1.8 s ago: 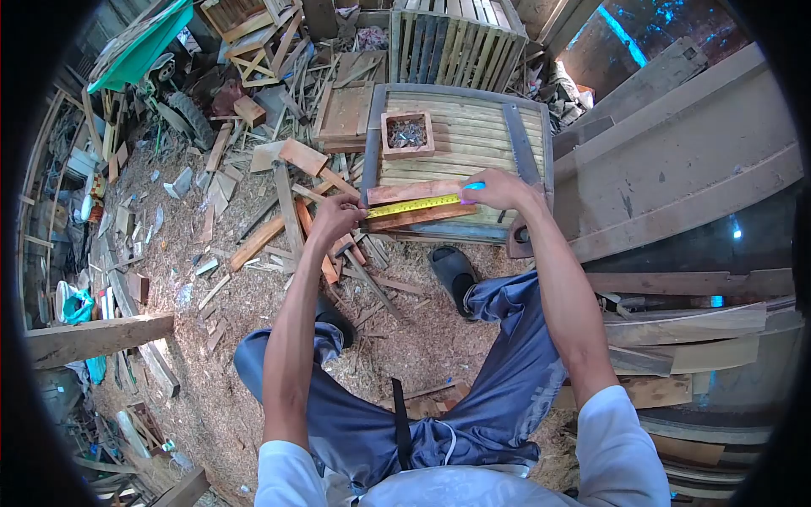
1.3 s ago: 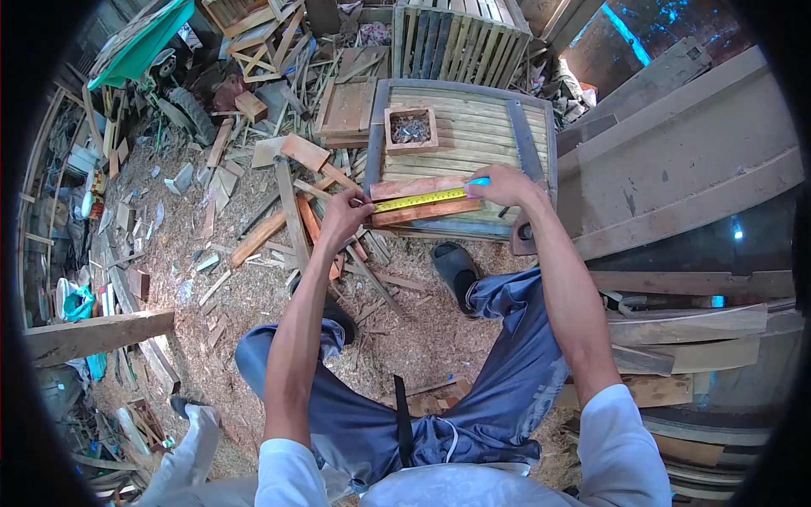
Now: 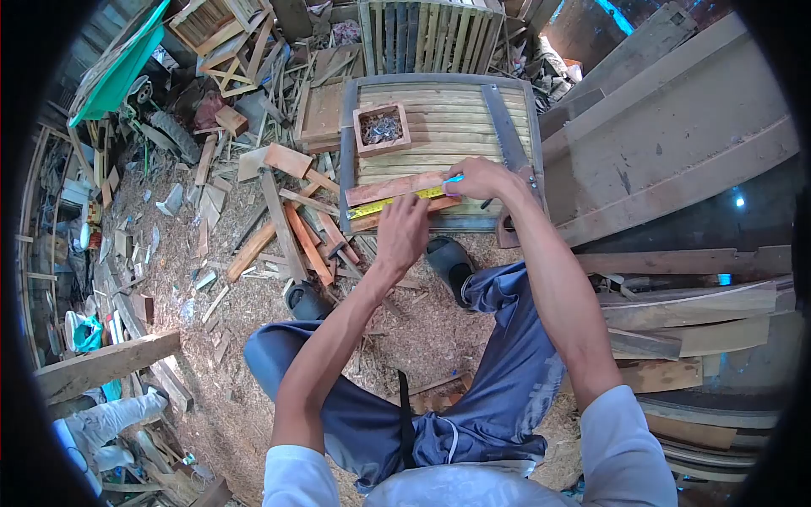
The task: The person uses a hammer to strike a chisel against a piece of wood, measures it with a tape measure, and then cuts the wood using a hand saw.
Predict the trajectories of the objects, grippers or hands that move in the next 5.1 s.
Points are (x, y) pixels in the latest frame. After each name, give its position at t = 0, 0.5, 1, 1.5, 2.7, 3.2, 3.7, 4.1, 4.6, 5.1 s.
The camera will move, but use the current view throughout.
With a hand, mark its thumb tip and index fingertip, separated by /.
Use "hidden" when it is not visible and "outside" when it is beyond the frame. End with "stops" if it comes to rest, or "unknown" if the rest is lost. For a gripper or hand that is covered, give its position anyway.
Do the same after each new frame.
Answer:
blue and pink tape measure: (451, 183) (451, 184) (456, 186) (432, 173) (416, 168) (401, 169) (409, 170) (405, 166) (415, 158) (420, 158)
short orange-brown wooden plank: (375, 221) (402, 215) (388, 218) (345, 223) (319, 220) (308, 219) (314, 220) (303, 220) (288, 224) (286, 230)
left hand: (423, 218)/(426, 201) (370, 219)/(340, 213) (361, 209)/(352, 197) (296, 200)/(293, 187) (306, 187)/(286, 170) (378, 206)/(371, 169) (356, 214)/(352, 176) (352, 211)/(344, 177) (352, 207)/(341, 178) (343, 211)/(334, 185)
right hand: (448, 190)/(454, 182) (449, 193)/(457, 187) (451, 192)/(456, 186) (422, 179)/(420, 171) (404, 177)/(419, 172) (387, 179)/(403, 177) (395, 179)/(410, 173) (389, 177)/(403, 172) (403, 169)/(411, 163) (408, 169)/(416, 163)

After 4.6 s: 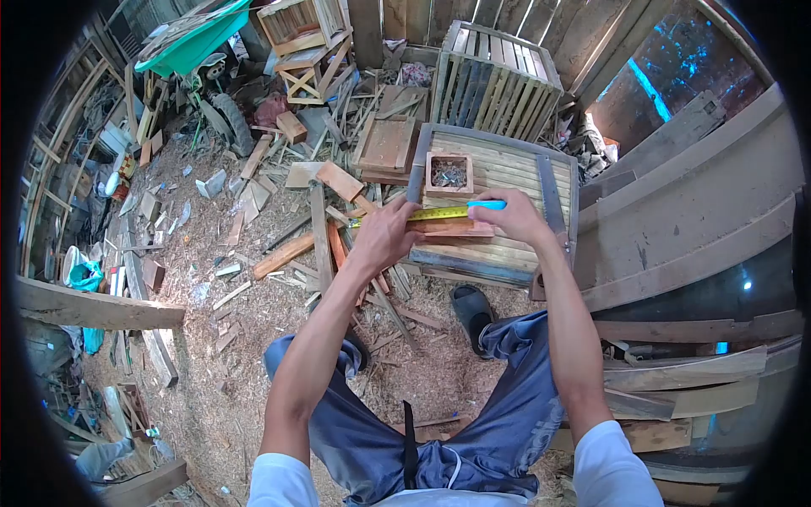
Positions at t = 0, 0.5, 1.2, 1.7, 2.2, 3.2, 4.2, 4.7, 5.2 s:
blue and pink tape measure: (484, 207) (486, 208) (482, 224) (480, 235) (457, 223) (435, 222) (444, 218) stops
short orange-brown wooden plank: (416, 228) (409, 230) (424, 237) (423, 232) (391, 184) (398, 137) (403, 122) stops
left hand: (421, 236)/(417, 208) (412, 237)/(410, 212) (421, 248)/(423, 220) (415, 238)/(423, 211) (396, 203)/(389, 169) (418, 188)/(416, 184) (428, 181)/(429, 174) stops
right hand: (474, 213)/(478, 211) (476, 214)/(480, 211) (474, 228)/(478, 224) (473, 231)/(472, 237) (452, 210)/(446, 220) (437, 205)/(429, 200) (443, 199)/(438, 185) stops

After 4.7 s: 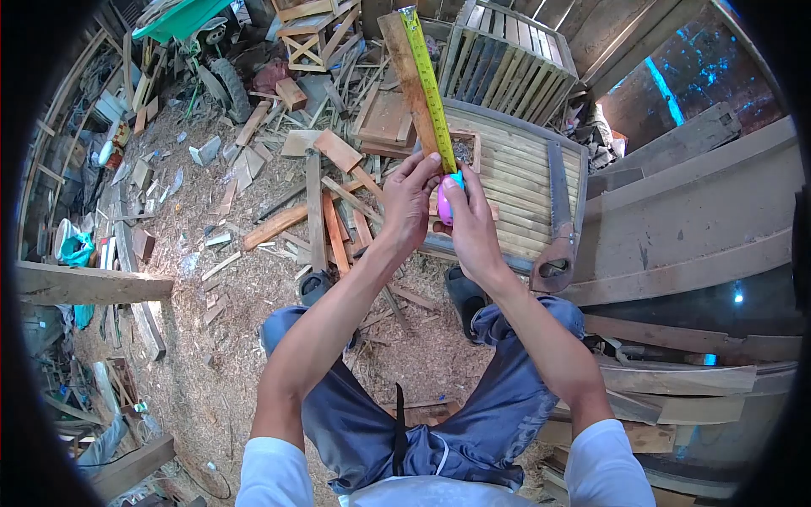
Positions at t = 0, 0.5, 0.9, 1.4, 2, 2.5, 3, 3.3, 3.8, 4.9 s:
blue and pink tape measure: (447, 199) (447, 197) (447, 197) (446, 196) (446, 195) (447, 195) (474, 179) (483, 180) (475, 190) (499, 174)
short orange-brown wooden plank: (412, 91) (413, 87) (412, 84) (408, 91) (407, 89) (408, 91) (406, 116) (410, 112) (403, 126) (440, 152)
left hand: (434, 156)/(437, 150) (433, 154)/(434, 148) (434, 153)/(435, 146) (429, 153)/(430, 150) (429, 153)/(431, 148) (430, 156)/(430, 152) (415, 168)/(414, 166) (414, 168)/(414, 165) (409, 171)/(409, 170) (423, 201)/(426, 195)
right hand: (450, 179)/(447, 164) (452, 179)/(444, 163) (452, 178)/(448, 163) (449, 179)/(444, 163) (447, 184)/(444, 168) (452, 182)/(445, 178) (487, 162)/(470, 163) (497, 157)/(475, 164) (481, 164)/(468, 179) (567, 239)/(596, 236)

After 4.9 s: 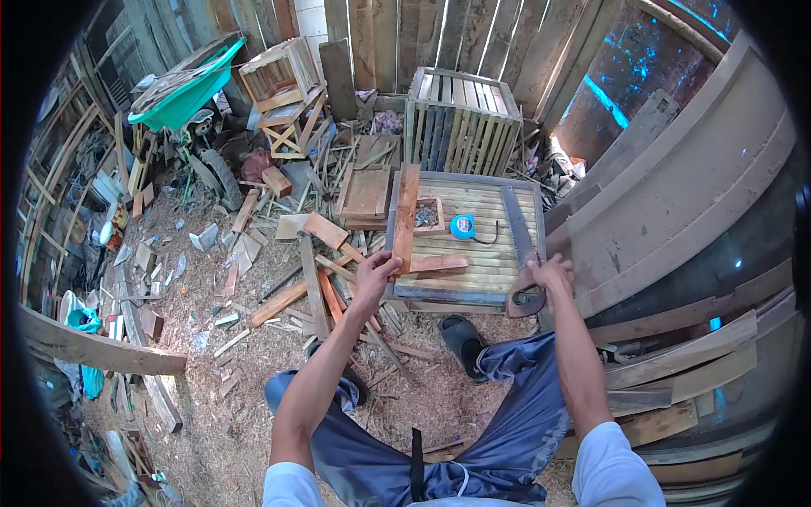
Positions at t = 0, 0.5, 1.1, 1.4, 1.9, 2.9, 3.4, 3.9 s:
short orange-brown wooden plank: (405, 218) (399, 252) (403, 263) (401, 264) (407, 274) (413, 266) stops
hand saw with brown handle: (523, 247) (523, 249) (542, 232) (511, 231) (407, 286) (401, 314) (405, 326) (409, 335)
left hand: (398, 260)/(401, 255) (386, 281)/(389, 283) (382, 289)/(384, 288) (378, 292)/(378, 287) (378, 295)/(377, 292) (381, 287)/(379, 288) stops
right hand: (532, 266)/(560, 257) (533, 290)/(545, 294) (562, 261)/(558, 268) (521, 289)/(515, 300) (438, 330)/(446, 339) (418, 345)/(431, 353) (421, 358)/(437, 368) (428, 364)/(442, 374)

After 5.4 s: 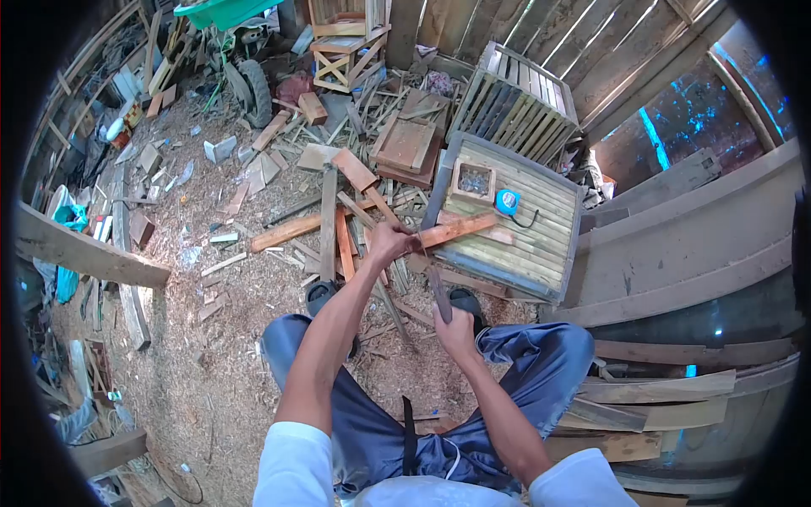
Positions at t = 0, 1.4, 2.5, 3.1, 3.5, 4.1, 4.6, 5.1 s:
short orange-brown wooden plank: (454, 231) (456, 231) (457, 230) (458, 231) (458, 231) (456, 229) (460, 229) (477, 220)
hand saw with brown handle: (432, 270) (441, 300) (430, 259) (441, 299) (442, 304) (432, 265) (437, 257) (562, 246)
left hand: (416, 241)/(412, 240) (416, 240)/(412, 237) (422, 238)/(415, 241) (422, 239)/(414, 242) (421, 242)/(412, 241) (420, 238)/(414, 237) (419, 241)/(412, 235) (450, 260)/(448, 249)
right hand: (435, 306)/(442, 317) (444, 340)/(448, 346) (435, 293)/(439, 305) (445, 339)/(448, 346) (443, 337)/(449, 346) (437, 310)/(443, 322) (452, 303)/(459, 318) (546, 290)/(537, 303)

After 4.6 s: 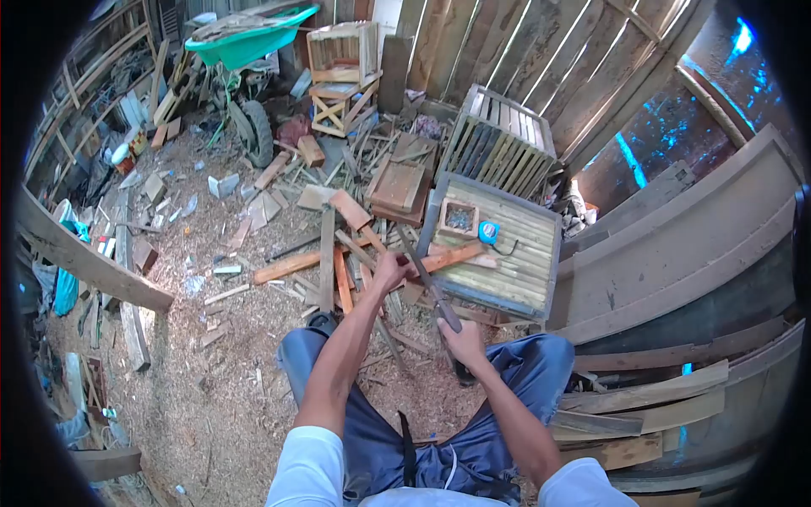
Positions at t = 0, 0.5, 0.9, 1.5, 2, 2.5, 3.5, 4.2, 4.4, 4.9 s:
short orange-brown wooden plank: (447, 259) (461, 248) (469, 265) (528, 309) (545, 319) (540, 309) (543, 307) stops
hand saw with brown handle: (427, 281) (535, 263) (539, 264) (588, 308) (591, 321) (576, 307) (581, 334) (558, 334) (555, 332) (551, 337)
left hand: (411, 270)/(405, 265) (438, 283)/(437, 274) (497, 296)/(494, 288) (524, 334)/(524, 329) (534, 339)/(537, 325) (548, 291)/(545, 278) (552, 288)/(546, 286) (546, 279)/(546, 267) (546, 277)/(545, 260) (545, 277)/(541, 259)
right hand: (441, 322)/(449, 335) (523, 301)/(517, 316) (515, 303)/(511, 308) (567, 322)/(569, 319) (572, 333)/(572, 332) (558, 319)/(556, 320) (571, 367)/(560, 375) (549, 365)/(540, 377) (546, 365)/(535, 376) (543, 365)/(537, 374)

